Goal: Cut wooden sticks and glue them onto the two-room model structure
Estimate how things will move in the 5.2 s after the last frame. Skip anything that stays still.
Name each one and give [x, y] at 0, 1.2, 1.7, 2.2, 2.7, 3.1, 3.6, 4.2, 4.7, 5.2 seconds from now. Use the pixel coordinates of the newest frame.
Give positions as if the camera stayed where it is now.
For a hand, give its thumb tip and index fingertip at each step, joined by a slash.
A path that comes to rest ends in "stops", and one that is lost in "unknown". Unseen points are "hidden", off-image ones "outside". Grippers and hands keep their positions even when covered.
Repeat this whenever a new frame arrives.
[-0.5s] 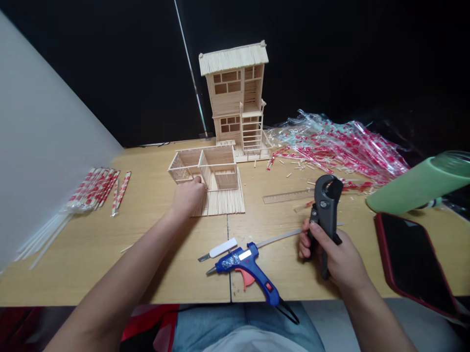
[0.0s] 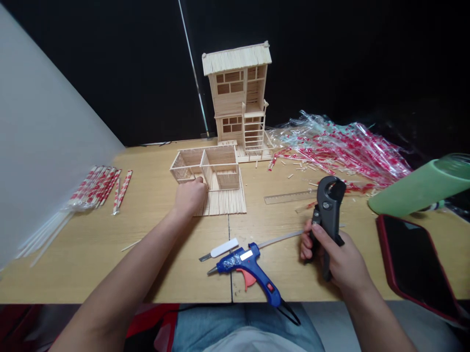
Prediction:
black and grey hand cutter: [328, 221] [327, 222] [324, 221] [325, 222] [300, 234] [272, 255] [269, 266] [270, 262] [270, 259] [273, 252]
short wooden stick piece: hidden [200, 184] [198, 189] [204, 189] [226, 198] [235, 216] [250, 230] [254, 230] stops
left hand: [205, 188]/[203, 193] [199, 189]/[202, 190] [198, 192]/[199, 190] [206, 190]/[206, 192] [228, 199]/[228, 182] [236, 215]/[230, 209] [242, 237]/[244, 235] [247, 241]/[250, 236] [247, 238]/[250, 235] [249, 241]/[254, 237]
right hand: [311, 226]/[307, 231] [309, 226]/[305, 231] [307, 226]/[304, 230] [308, 227]/[305, 229] [286, 245]/[279, 252] [266, 273]/[257, 278] [270, 297]/[253, 286] [274, 289]/[256, 284] [272, 280]/[256, 283] [267, 272]/[265, 294]

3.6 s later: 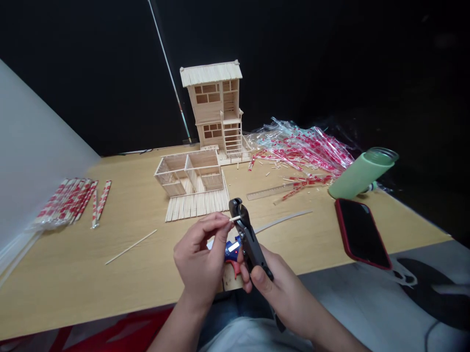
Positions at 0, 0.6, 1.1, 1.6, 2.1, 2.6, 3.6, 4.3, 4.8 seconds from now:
black and grey hand cutter: [250, 246] [251, 243] [252, 241] [254, 236] [257, 236] [258, 238] [257, 238] [253, 239] [253, 239]
left hand: [227, 226]/[228, 224] [231, 229]/[233, 223] [231, 227]/[233, 223] [233, 229]/[236, 224] [237, 222]/[240, 220] [235, 225]/[241, 225] [239, 218]/[240, 226] [235, 222]/[238, 225] [235, 224]/[239, 230]
right hand: [251, 267]/[240, 267] [254, 261]/[242, 265] [253, 256]/[243, 265] [250, 252]/[250, 272] [253, 252]/[249, 257] [255, 256]/[243, 245] [255, 251]/[249, 253] [253, 256]/[254, 252] [254, 257]/[254, 253]

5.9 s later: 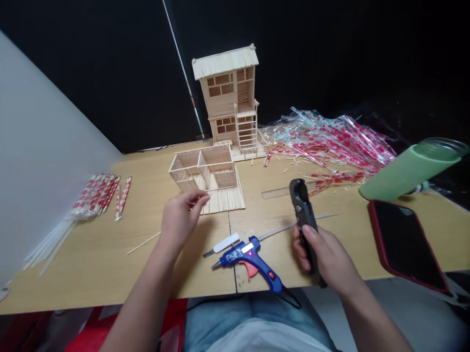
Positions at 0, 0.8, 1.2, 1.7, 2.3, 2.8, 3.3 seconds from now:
short wooden stick piece: [208, 195] [204, 187] [205, 187] [200, 187] [204, 189] stops
left hand: [208, 197]/[208, 198] [203, 189]/[202, 193] [204, 189]/[205, 191] [199, 191]/[200, 188] [202, 195]/[203, 186] [205, 191]/[207, 190] [201, 198]/[201, 189]

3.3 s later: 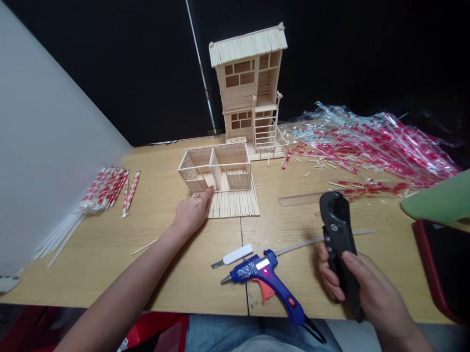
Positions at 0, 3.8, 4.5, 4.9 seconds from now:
black and grey hand cutter: [340, 244] [363, 245] [415, 251] [412, 251]
left hand: [210, 200]/[211, 189] [180, 224]/[178, 219] [337, 179]/[336, 181] [322, 182]/[321, 184]
right hand: [337, 247]/[321, 259] [363, 245]/[339, 251] [410, 248]/[378, 251] [401, 251]/[375, 255]

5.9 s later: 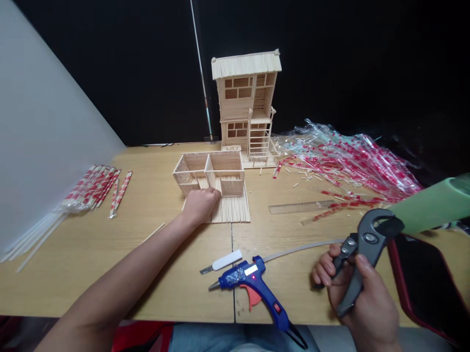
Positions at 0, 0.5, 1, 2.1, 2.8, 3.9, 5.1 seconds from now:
black and grey hand cutter: [364, 254] [363, 254] [363, 256] [365, 256] [371, 259] [360, 254] [295, 291]
short wooden stick piece: [220, 197] [217, 199] [216, 206] [219, 193] [220, 195] [211, 199] [260, 228]
left hand: [213, 197]/[217, 197] [208, 193]/[214, 192] [215, 202]/[213, 204] [218, 194]/[215, 198] [220, 196]/[215, 199] [210, 202]/[210, 202] [260, 230]/[249, 226]
right hand: [353, 254]/[335, 254] [353, 253]/[335, 254] [354, 256]/[336, 256] [358, 257]/[338, 256] [362, 259]/[340, 260] [351, 254]/[334, 255] [307, 306]/[274, 308]

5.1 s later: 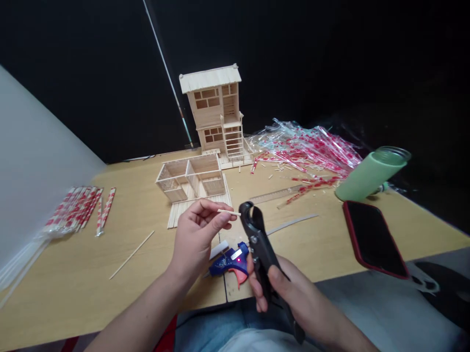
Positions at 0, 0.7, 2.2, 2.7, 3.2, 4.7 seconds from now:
black and grey hand cutter: [263, 257] [264, 252] [309, 224] [312, 224] [311, 224] [265, 217]
short wooden stick piece: [230, 212] [245, 218] [205, 188] [204, 191] [203, 194] [253, 203]
left hand: [229, 213]/[221, 213] [248, 222]/[238, 224] [204, 192]/[205, 191] [204, 194]/[202, 193] [203, 195]/[203, 195] [250, 203]/[253, 204]
right hand: [269, 263]/[251, 275] [265, 256]/[250, 270] [298, 224]/[293, 231] [302, 225]/[296, 231] [300, 225]/[294, 231] [260, 232]/[259, 240]

